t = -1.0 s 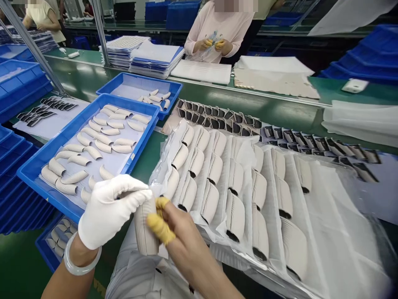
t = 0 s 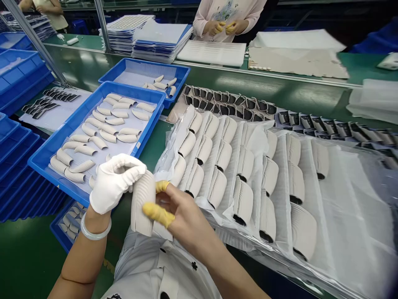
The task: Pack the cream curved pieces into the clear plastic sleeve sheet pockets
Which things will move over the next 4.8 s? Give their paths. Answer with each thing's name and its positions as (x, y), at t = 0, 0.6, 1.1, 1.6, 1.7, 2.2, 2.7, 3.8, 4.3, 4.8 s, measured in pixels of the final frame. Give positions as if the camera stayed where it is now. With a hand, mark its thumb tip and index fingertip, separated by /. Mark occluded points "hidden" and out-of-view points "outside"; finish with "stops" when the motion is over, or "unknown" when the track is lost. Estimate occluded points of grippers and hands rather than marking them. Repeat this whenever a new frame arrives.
cream curved piece pair: (143, 203) (136, 198) (140, 196) (156, 189) (155, 186) (159, 189) (159, 190) (162, 176) (168, 194) (161, 199)
left hand: (145, 167)/(143, 169) (131, 153)/(134, 169) unknown
right hand: (139, 200)/(148, 199) (128, 223)/(147, 216) (149, 197)/(144, 204) (165, 185)/(161, 198) (166, 185)/(157, 189) (172, 199)/(150, 195) (169, 205)/(151, 191) (177, 187)/(159, 182) (172, 196)/(159, 203) (161, 205)/(151, 202)

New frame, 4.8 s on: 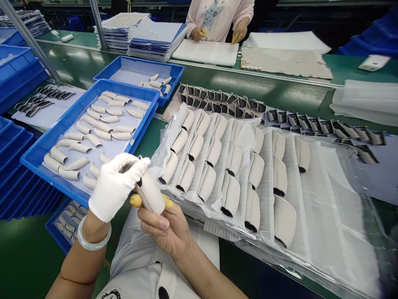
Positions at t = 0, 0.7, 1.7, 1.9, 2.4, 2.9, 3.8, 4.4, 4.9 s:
cream curved piece pair: (150, 191) (159, 184) (201, 199) (216, 201) (227, 194) (306, 195) (297, 190) (305, 192) (294, 183)
left hand: (147, 160)/(140, 171) (151, 169)/(145, 175) (220, 166)/(205, 172) (241, 175)/(218, 180) (247, 168)/(231, 175) (352, 176)/(335, 175) (317, 173)/(300, 171) (324, 175)/(306, 170) (226, 138)/(225, 135)
right hand: (150, 197)/(140, 193) (180, 187)/(160, 198) (287, 225)/(235, 197) (334, 239)/(287, 230) (330, 236)/(297, 232) (384, 234)/(383, 229) (356, 226)/(331, 201) (332, 216)/(308, 200) (325, 215)/(312, 202)

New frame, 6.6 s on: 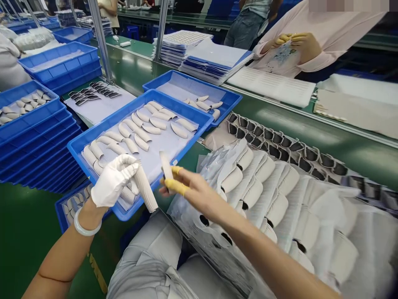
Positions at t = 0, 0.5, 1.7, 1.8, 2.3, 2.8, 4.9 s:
cream curved piece: (145, 188) (154, 233) outside outside (237, 295) outside outside
cream curved piece: (166, 169) (161, 230) outside outside (245, 295) outside outside
left hand: (142, 164)/(136, 165) (160, 200)/(155, 193) (226, 249)/(224, 240) (228, 249)/(232, 249) (235, 226)/(233, 229) (254, 240)/(263, 246) (277, 250)/(248, 247)
right hand: (163, 177)/(160, 178) (155, 246)/(148, 214) outside/(200, 259) outside/(199, 251) outside/(212, 248) outside/(234, 269) outside

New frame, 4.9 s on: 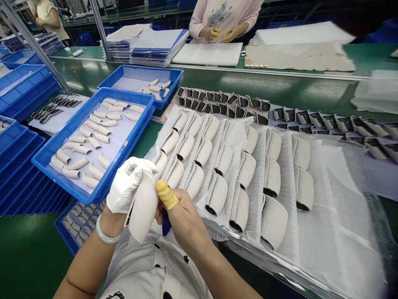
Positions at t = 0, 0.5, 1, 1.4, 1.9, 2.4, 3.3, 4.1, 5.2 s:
cream curved piece: (139, 208) (133, 195) (146, 197) (157, 199) (172, 195) (172, 182) (180, 201) (179, 187) (207, 197)
cream curved piece: (145, 208) (136, 193) (152, 196) (163, 195) (176, 192) (175, 180) (183, 200) (183, 186) (215, 196)
left hand: (142, 164)/(144, 174) (145, 181)/(153, 182) unknown
right hand: (154, 179)/(159, 218) (131, 214)/(139, 201) (158, 187)/(160, 209) (161, 202)/(150, 187) (189, 191)/(163, 197) (193, 186)/(168, 200) (175, 202)/(167, 199) (197, 184)/(169, 199) (259, 210)/(235, 216)

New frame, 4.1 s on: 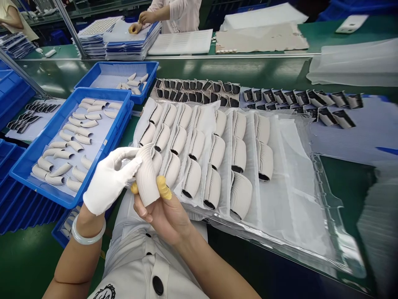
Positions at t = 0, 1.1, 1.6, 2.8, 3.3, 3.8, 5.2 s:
cream curved piece: (146, 176) (176, 182) (209, 180) (320, 211) hidden hidden hidden
cream curved piece: (149, 174) (183, 180) (215, 178) (328, 213) hidden hidden hidden
cream curved piece: hidden hidden hidden hidden hidden (88, 174) (16, 210)
left hand: (141, 159)/(141, 152) (173, 150)/(162, 157) (195, 145)/(187, 148) (271, 177)/(262, 172) (87, 149)/(86, 152) (92, 168)/(88, 167) outside/(7, 197)
right hand: (159, 171)/(138, 189) (208, 185)/(194, 194) (225, 193)/(227, 195) (292, 231)/(284, 217) unknown

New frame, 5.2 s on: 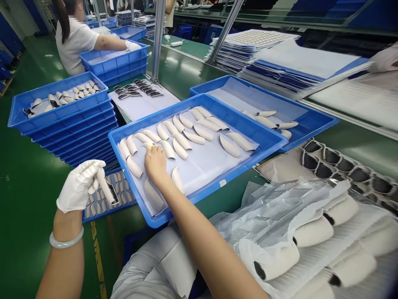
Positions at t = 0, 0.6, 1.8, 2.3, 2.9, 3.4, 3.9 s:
cream curved piece: (106, 188) (157, 206) outside hidden hidden hidden outside
cream curved piece: (150, 148) (179, 197) outside hidden hidden hidden outside
left hand: (101, 164)/(105, 164) (155, 181)/(156, 179) outside unknown
right hand: (144, 157)/(146, 155) (178, 204)/(167, 202) outside unknown

